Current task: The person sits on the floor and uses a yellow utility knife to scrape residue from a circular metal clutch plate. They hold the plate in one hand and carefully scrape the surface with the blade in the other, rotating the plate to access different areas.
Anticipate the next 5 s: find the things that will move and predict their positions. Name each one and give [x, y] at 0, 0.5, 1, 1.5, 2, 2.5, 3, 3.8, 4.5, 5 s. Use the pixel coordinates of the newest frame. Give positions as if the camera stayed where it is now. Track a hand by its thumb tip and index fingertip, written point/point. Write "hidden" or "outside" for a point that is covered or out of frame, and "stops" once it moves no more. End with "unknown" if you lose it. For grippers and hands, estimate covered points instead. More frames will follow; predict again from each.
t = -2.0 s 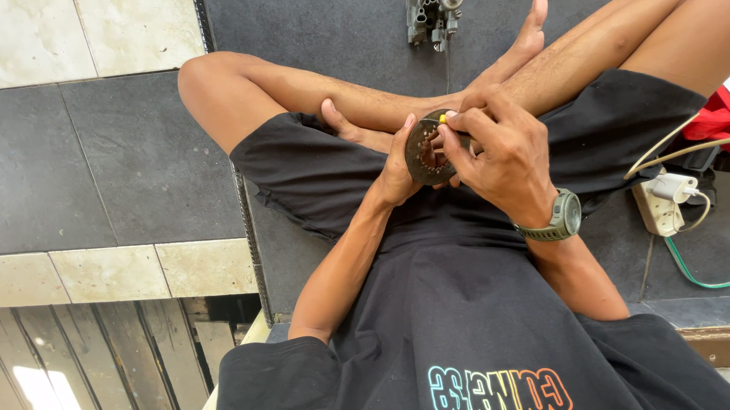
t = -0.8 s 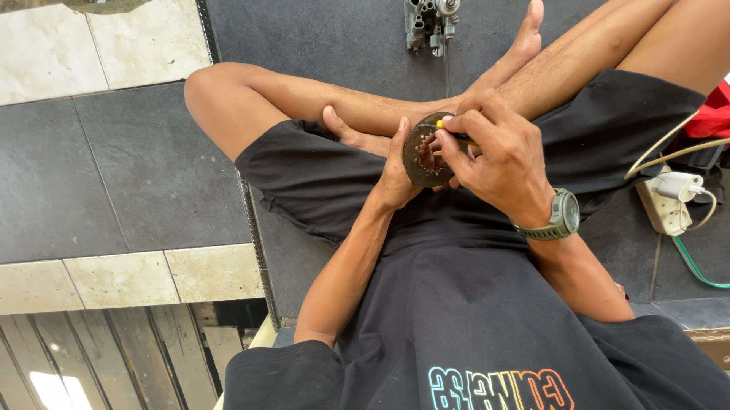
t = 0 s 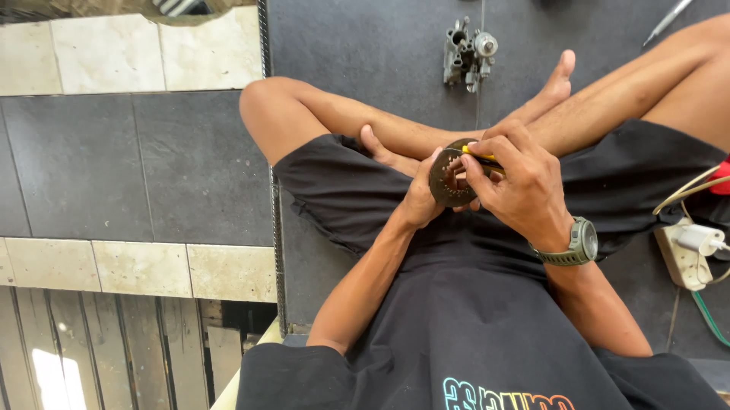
circular metal clutch plate: [460, 173] [433, 138] [341, 123] [232, 174] [246, 175] [246, 172] [260, 161] [293, 162] [324, 159] [376, 101]
yellow utility knife: [486, 163] [474, 113] [411, 67] [283, 159] [309, 117] [335, 110] [334, 135] [450, 108] [424, 184] [413, 196]
left hand: [441, 148]/[485, 152] [377, 118]/[465, 108] [246, 119]/[335, 8] [119, 221]/[202, 41] [156, 213]/[232, 70] [149, 218]/[227, 55] [157, 206]/[237, 35] [195, 184]/[291, 32] [208, 174]/[344, 34] [360, 133]/[310, 115]
right hand: [467, 153]/[475, 146] [450, 110]/[451, 100] [378, 79]/[343, 36] [258, 177]/[195, 138] [329, 146]/[332, 105] [362, 122]/[372, 93] [349, 142]/[358, 112] [497, 125]/[524, 70] [389, 201]/[394, 117] [366, 187]/[375, 142]

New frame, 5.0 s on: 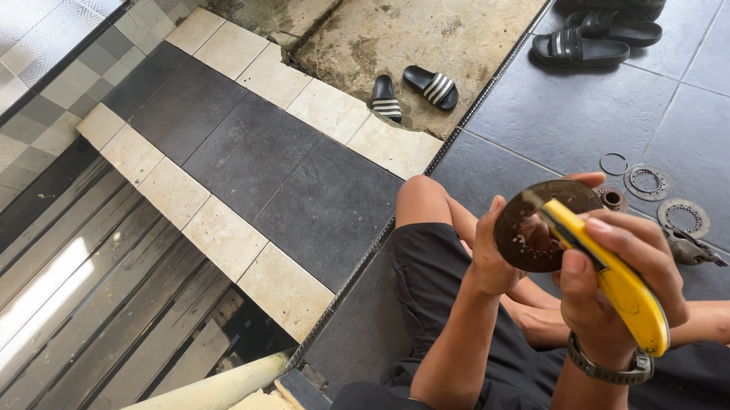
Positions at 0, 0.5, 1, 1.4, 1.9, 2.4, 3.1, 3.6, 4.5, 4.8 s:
circular metal clutch plate: [547, 225] [541, 227] [539, 229] [535, 227] [532, 227] [531, 227] [537, 230] [576, 241] [608, 285] [600, 284]
yellow utility knife: [605, 268] [599, 266] [599, 275] [597, 277] [595, 276] [602, 267] [609, 278] [662, 290] [703, 334] [687, 326]
left hand: [520, 239]/[499, 209] [496, 197]/[580, 187] [508, 244]/[486, 209] [511, 244]/[483, 206] [482, 199]/[571, 182] [480, 198]/[575, 181] [486, 202]/[579, 187] [530, 205]/[628, 201] [581, 247]/[651, 257] [570, 248]/[641, 257]
right hand: [577, 248]/[595, 230] [569, 243]/[585, 228] [567, 256]/[583, 236] [567, 258]/[573, 228] [566, 258]/[573, 228] [575, 252]/[585, 223] [579, 257]/[587, 233] [634, 268]/[641, 242] [671, 302]/[678, 288] [657, 299]/[660, 284]

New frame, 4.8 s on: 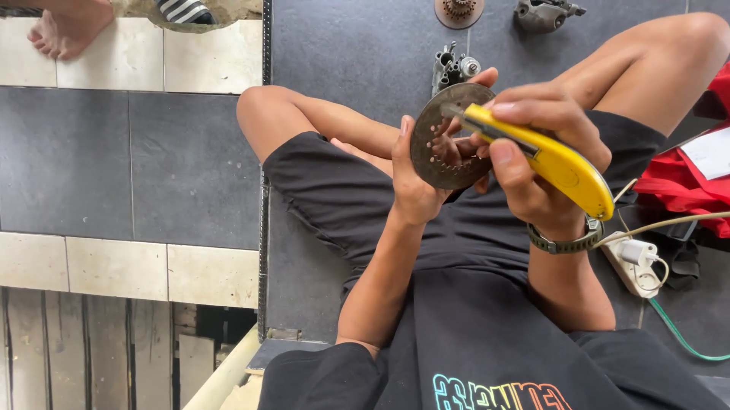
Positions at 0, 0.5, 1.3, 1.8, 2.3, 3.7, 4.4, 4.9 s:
circular metal clutch plate: [455, 136] [452, 141] [443, 143] stops
yellow utility knife: [540, 154] [528, 152] [508, 153] [505, 156] [497, 167] [490, 164] [489, 164] [498, 161]
left hand: [406, 113]/[486, 77] [404, 120]/[486, 79] [394, 128]/[471, 94] [395, 129]/[471, 97] [394, 132]/[458, 118] [395, 128]/[465, 102] [390, 131]/[457, 114] [387, 131]/[457, 111]
right hand: [502, 138]/[501, 115] [495, 138]/[497, 112] [473, 142]/[475, 113] [468, 145]/[470, 118] [454, 158]/[455, 134] [452, 148]/[459, 127] [451, 150]/[457, 128] [458, 150]/[461, 128]

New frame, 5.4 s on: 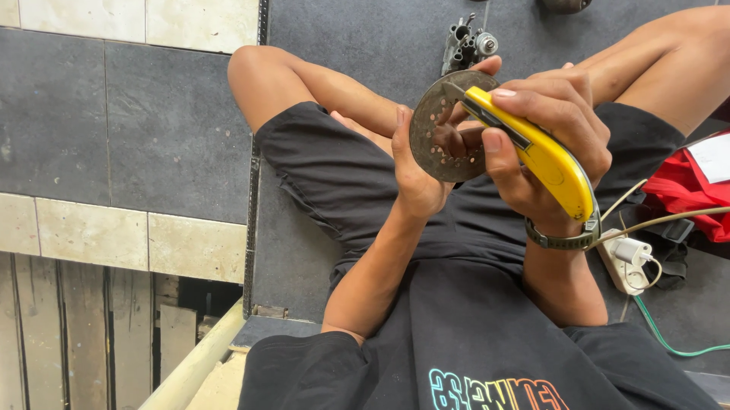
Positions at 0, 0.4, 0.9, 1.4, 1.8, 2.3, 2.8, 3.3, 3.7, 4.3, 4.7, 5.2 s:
circular metal clutch plate: [456, 125] [457, 127] [458, 128] [456, 129] [456, 128] [465, 130] [490, 126] [486, 135] [488, 125] [480, 125] stops
yellow utility knife: [532, 143] [525, 151] [526, 159] [527, 158] [529, 159] [553, 146] [588, 141] [580, 146] [579, 144] [558, 153] [554, 161] [556, 153]
left hand: [402, 104]/[492, 73] [402, 109]/[483, 108] [402, 110]/[477, 98] [400, 109]/[474, 100] [402, 107]/[494, 92] [386, 122]/[494, 63] [429, 103]/[487, 53] [464, 113]/[476, 66] [426, 109]/[472, 62] [394, 109]/[462, 62] [405, 110]/[459, 73] [420, 111]/[476, 56]
right hand: [493, 127]/[499, 103] [485, 132]/[490, 110] [481, 151]/[478, 124] [481, 148]/[479, 121] [484, 150]/[481, 126] [514, 131]/[519, 101] [551, 115]/[579, 79] [532, 122]/[556, 84] [534, 125]/[552, 88] [506, 136]/[514, 108] [503, 146]/[509, 119] [505, 138]/[513, 105]

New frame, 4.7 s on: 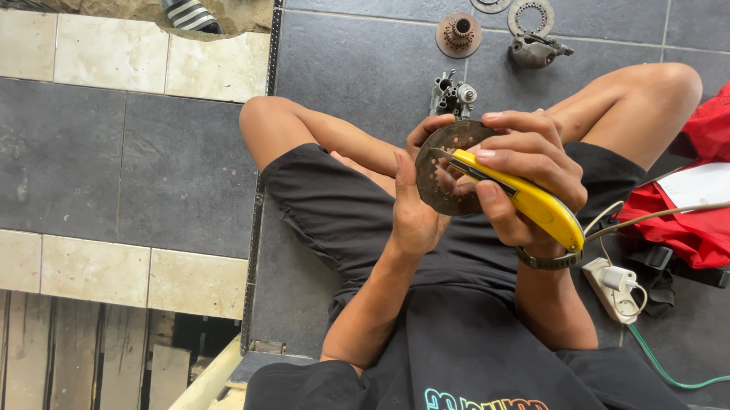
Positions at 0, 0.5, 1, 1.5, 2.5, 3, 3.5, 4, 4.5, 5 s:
left hand: [397, 152]/[441, 122] [409, 153]/[454, 109] [407, 156]/[455, 107] [414, 158]/[454, 108] [421, 159]/[460, 104] [423, 160]/[461, 108] [417, 159]/[460, 105] [420, 155]/[457, 105] [415, 163]/[468, 109] [416, 166]/[467, 115]
right hand: [478, 181]/[480, 158] [479, 174]/[483, 147] [476, 176]/[479, 154] [477, 181]/[484, 158] [477, 169]/[490, 150] [480, 172]/[490, 154] [483, 169]/[496, 151] [467, 182]/[479, 165] [486, 165]/[500, 149] [484, 168]/[497, 153]

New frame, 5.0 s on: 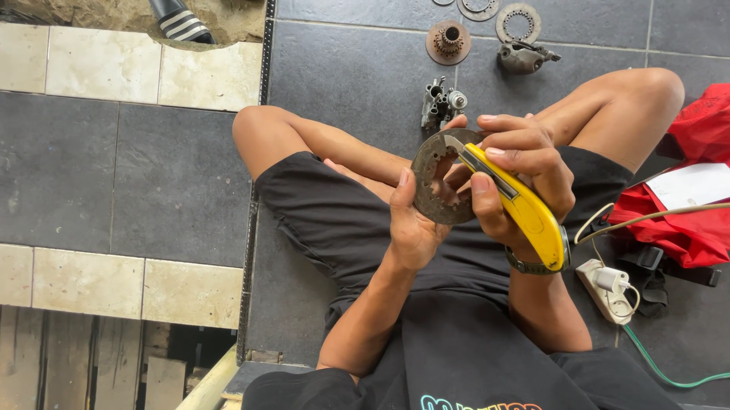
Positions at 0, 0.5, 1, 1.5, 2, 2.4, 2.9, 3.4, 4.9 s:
yellow utility knife: [517, 199] [511, 202] [510, 204] [511, 209] [509, 212] [508, 217] [509, 218] [505, 219] [500, 217]
left hand: [407, 172]/[456, 121] [409, 173]/[456, 121] [415, 174]/[458, 118] [417, 171]/[453, 118] [423, 175]/[455, 114] [424, 177]/[454, 115] [422, 178]/[457, 117] [429, 180]/[458, 115] [455, 180]/[455, 108]
right hand: [473, 174]/[486, 158] [469, 180]/[484, 160] [464, 177]/[484, 164] [463, 180]/[482, 170] [463, 182]/[473, 168] [463, 179]/[477, 171] [463, 180]/[478, 172] [459, 182]/[471, 174] [457, 180]/[470, 170]

